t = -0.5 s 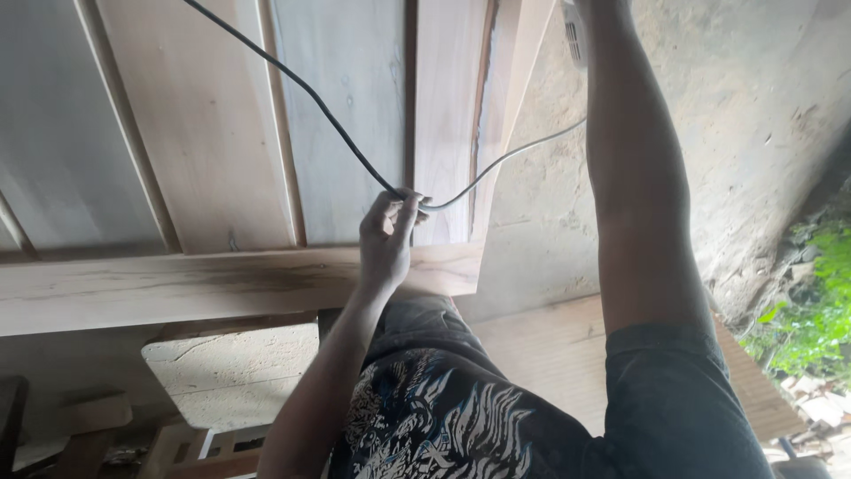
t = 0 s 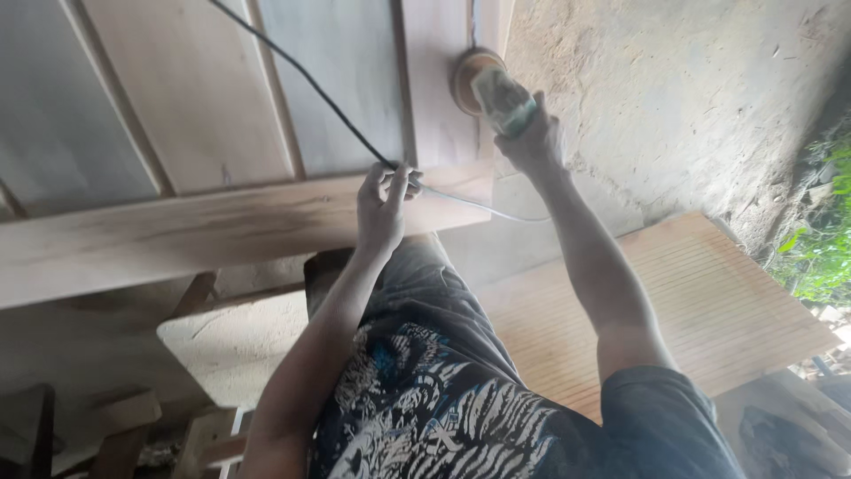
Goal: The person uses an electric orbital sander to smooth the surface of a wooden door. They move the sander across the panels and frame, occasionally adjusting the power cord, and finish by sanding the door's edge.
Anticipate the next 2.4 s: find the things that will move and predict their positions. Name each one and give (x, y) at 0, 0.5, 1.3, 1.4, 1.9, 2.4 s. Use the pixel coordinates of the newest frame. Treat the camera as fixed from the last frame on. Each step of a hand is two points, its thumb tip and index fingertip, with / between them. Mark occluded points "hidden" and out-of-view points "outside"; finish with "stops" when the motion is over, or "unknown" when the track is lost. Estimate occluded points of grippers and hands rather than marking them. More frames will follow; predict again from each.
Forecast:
electric sander with orange disc: (497, 94) (459, 62) outside outside (375, 93) (361, 187)
black power cord: (372, 152) (311, 171) (292, 110) (279, 118) (58, 82) (88, 118)
left hand: (404, 164)/(411, 168) (353, 172)/(371, 200) (352, 120)/(369, 140) (338, 140)/(355, 159) (197, 186)/(217, 205) (205, 224)/(223, 228)
right hand: (505, 127)/(532, 88) (477, 100)/(502, 61) outside outside (351, 129)/(395, 85) (339, 209)/(361, 158)

